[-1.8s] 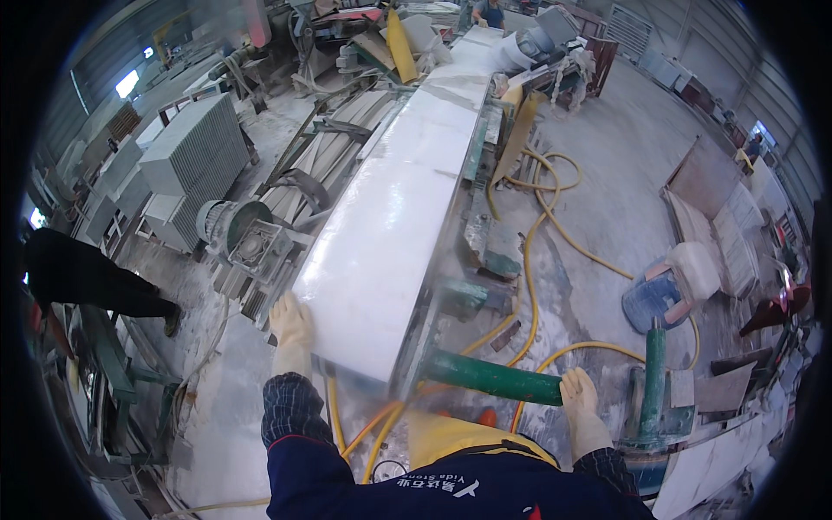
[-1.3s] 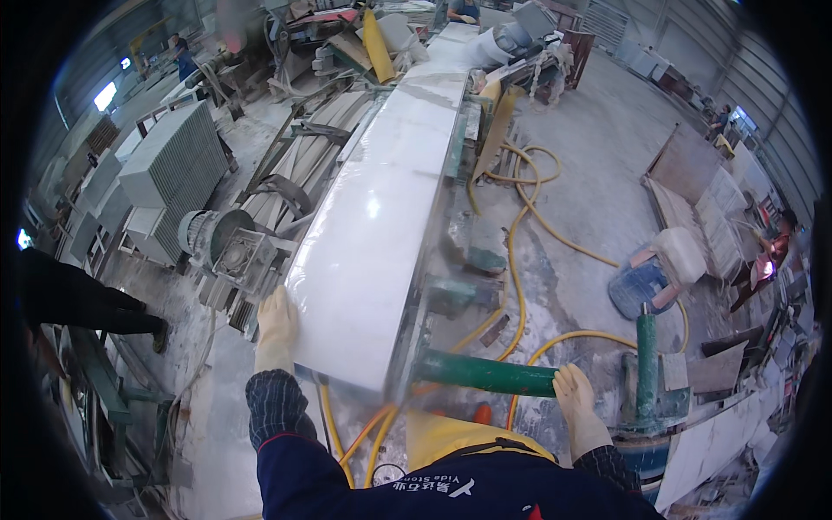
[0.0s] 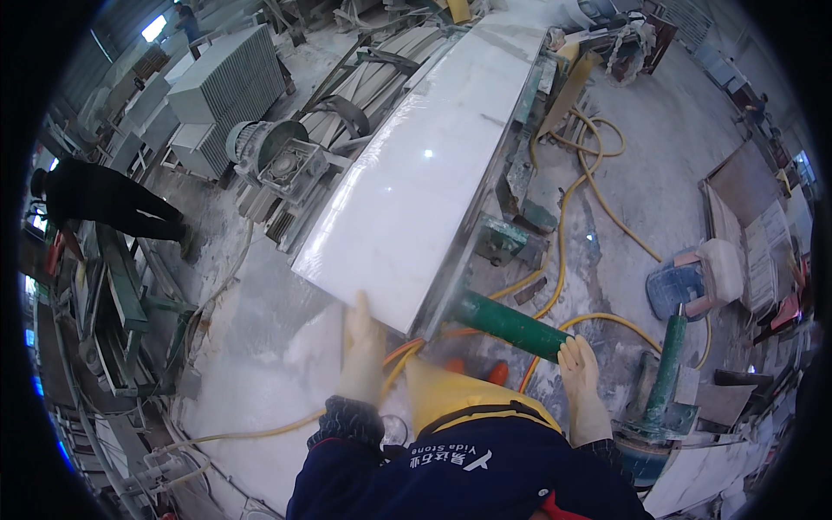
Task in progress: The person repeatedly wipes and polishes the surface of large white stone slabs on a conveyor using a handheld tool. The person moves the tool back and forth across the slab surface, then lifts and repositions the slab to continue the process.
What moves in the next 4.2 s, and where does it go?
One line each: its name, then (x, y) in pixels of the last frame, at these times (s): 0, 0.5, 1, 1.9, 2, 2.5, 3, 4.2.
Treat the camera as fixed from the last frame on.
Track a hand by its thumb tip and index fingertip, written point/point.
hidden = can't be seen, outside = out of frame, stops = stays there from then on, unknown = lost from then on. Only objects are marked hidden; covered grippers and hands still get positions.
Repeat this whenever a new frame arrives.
square white polished stone slab: (370, 265) (370, 265) (370, 265) (370, 265) (370, 265) (374, 253) (461, 296) (652, 512)
left hand: (359, 292)/(359, 288) (307, 262)/(298, 248) (296, 279)/(294, 269) (296, 304)/(284, 293) (308, 312)/(305, 310) (384, 316)/(371, 296) (358, 321)/(373, 313) (596, 445)/(602, 433)
right hand: (585, 347)/(578, 337) (595, 347)/(588, 337) (587, 346)/(581, 335) (581, 338)/(575, 328) (564, 321)/(559, 311) (435, 254)/(429, 249) (467, 334)/(466, 318) (574, 493)/(578, 484)

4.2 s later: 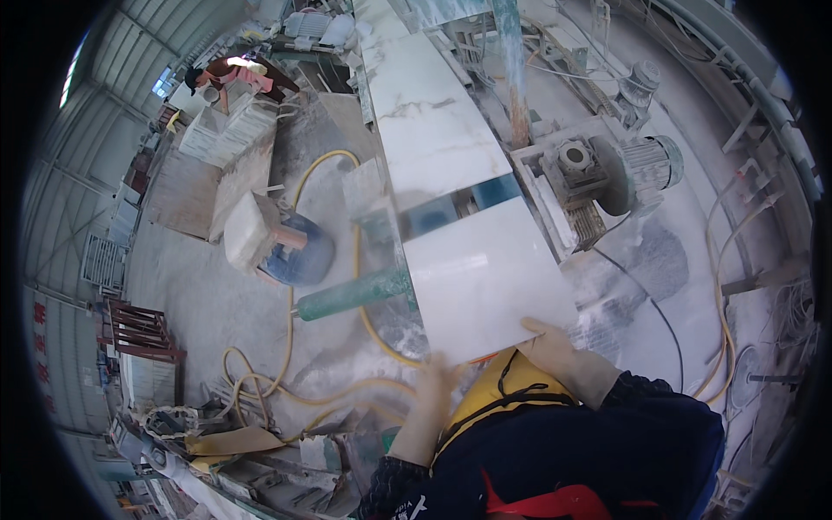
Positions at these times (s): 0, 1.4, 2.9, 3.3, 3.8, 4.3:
square white polished stone slab: (484, 279) (473, 235) (415, 301) stops
left hand: (460, 359)/(446, 353) (437, 309)/(438, 306) outside outside outside outside
right hand: (525, 329)/(515, 321) (507, 299)/(501, 291) (452, 332)/(453, 331) (441, 338)/(439, 335) (447, 347)/(447, 346) (415, 360)/(418, 359)

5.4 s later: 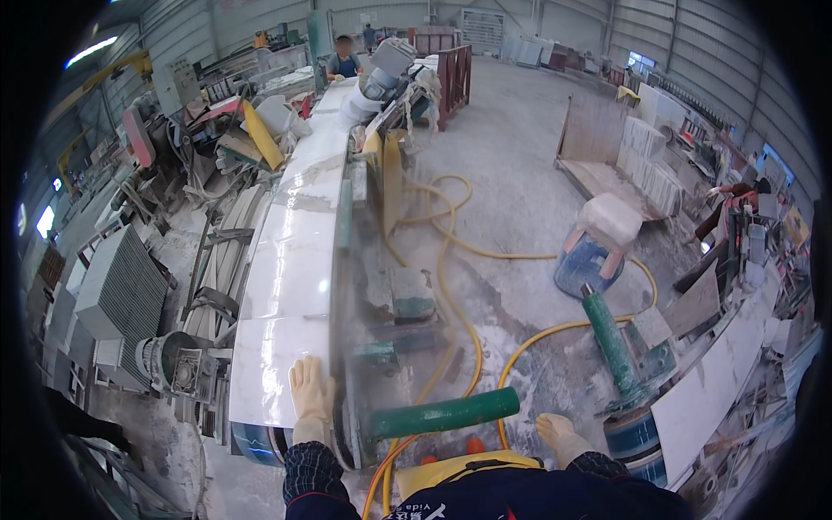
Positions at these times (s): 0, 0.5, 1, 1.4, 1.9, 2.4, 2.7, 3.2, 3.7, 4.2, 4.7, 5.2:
square white polished stone slab: (281, 370) (281, 370) (281, 370) (281, 370) (281, 370) (281, 370) (281, 370) (281, 370) (281, 409) (274, 401) stops
left hand: (330, 381)/(315, 361) (329, 386)/(315, 365) (328, 378)/(313, 357) (327, 338)/(310, 324) (331, 401)/(323, 382) (256, 426)/(239, 415) (250, 391)/(234, 382) (245, 428)/(231, 414) (253, 442)/(240, 448) (270, 437)/(255, 451) (274, 443)/(262, 455) (282, 446)/(270, 458)
right hand: (545, 416)/(540, 416) (543, 418)/(538, 418) (542, 410)/(534, 410) (562, 420)/(555, 420) (561, 435)/(554, 437) (548, 409)/(543, 411) (565, 425)/(558, 425) (548, 417)/(541, 418) (534, 410)/(530, 410) (546, 418)/(540, 420) (527, 370)/(524, 364) (341, 361)/(332, 355)

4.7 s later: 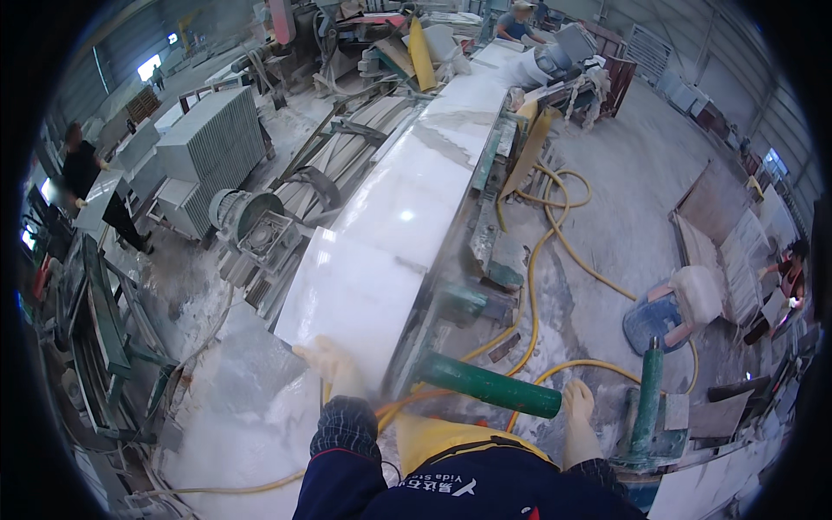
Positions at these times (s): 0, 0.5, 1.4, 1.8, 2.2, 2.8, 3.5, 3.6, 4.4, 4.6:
square white polished stone slab: (351, 302) (337, 299) (381, 339) (607, 431) outside outside outside stops
left hand: (317, 338)/(296, 344) (322, 344)/(302, 351) (311, 349)/(298, 340) (514, 355)/(518, 340) (627, 455)/(627, 450) (598, 481)/(592, 479) (617, 476)/(614, 476) stops
right hand: (573, 385)/(573, 379) (434, 291)/(426, 281) (379, 346)/(382, 335) (531, 456)/(538, 439) outside outside/(541, 519) outside outside outside outside

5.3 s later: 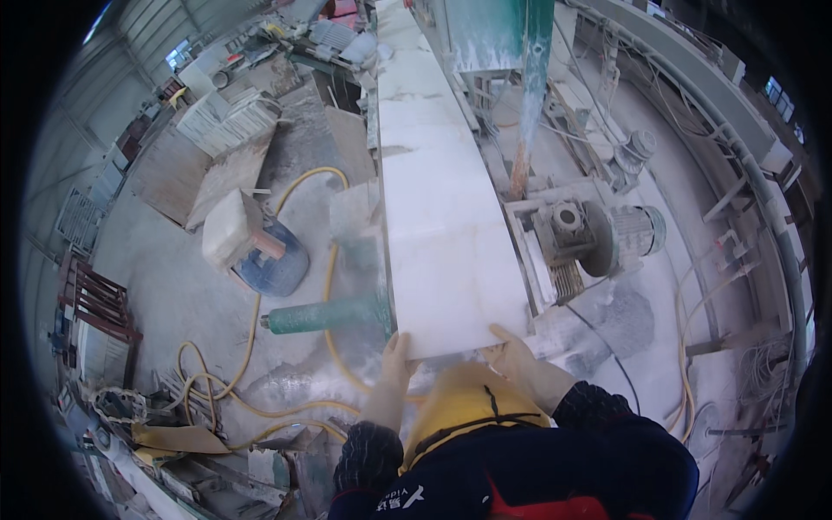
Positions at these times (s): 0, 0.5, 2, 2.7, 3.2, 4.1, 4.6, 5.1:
square white polished stone slab: (458, 286) (457, 282) (403, 345) stops
left hand: (405, 336)/(409, 331) (436, 367)/(437, 354) outside outside outside outside stops
right hand: (491, 335)/(485, 326) (491, 331)/(481, 326) (448, 302)/(440, 304) (335, 396)/(334, 393) (335, 431)/(334, 431) (338, 438)/(335, 438) stops

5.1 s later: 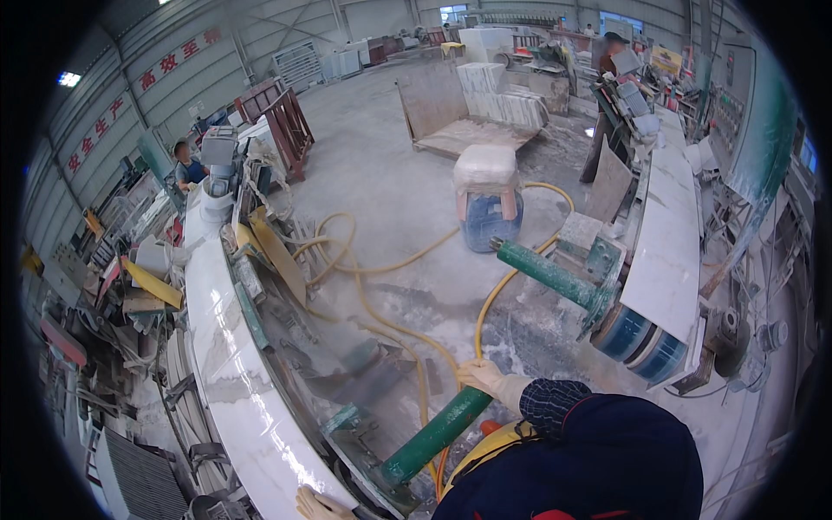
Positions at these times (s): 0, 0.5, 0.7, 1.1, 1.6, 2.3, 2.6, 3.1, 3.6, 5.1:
left hand: (318, 495)/(304, 490) (319, 469)/(300, 460) (310, 451)/(291, 440) (296, 426)/(278, 420) (311, 450)/(295, 440) outside (280, 506)/(263, 505) outside outside (342, 516)/(321, 513)
right hand: (466, 368)/(459, 366) (460, 369)/(455, 368) (462, 367)/(457, 366) (508, 364)/(503, 361) (540, 367)/(539, 366) (516, 333)/(512, 333) (540, 331)/(534, 331) (517, 333)/(511, 332) (473, 341)/(467, 342) (460, 365)/(461, 366)

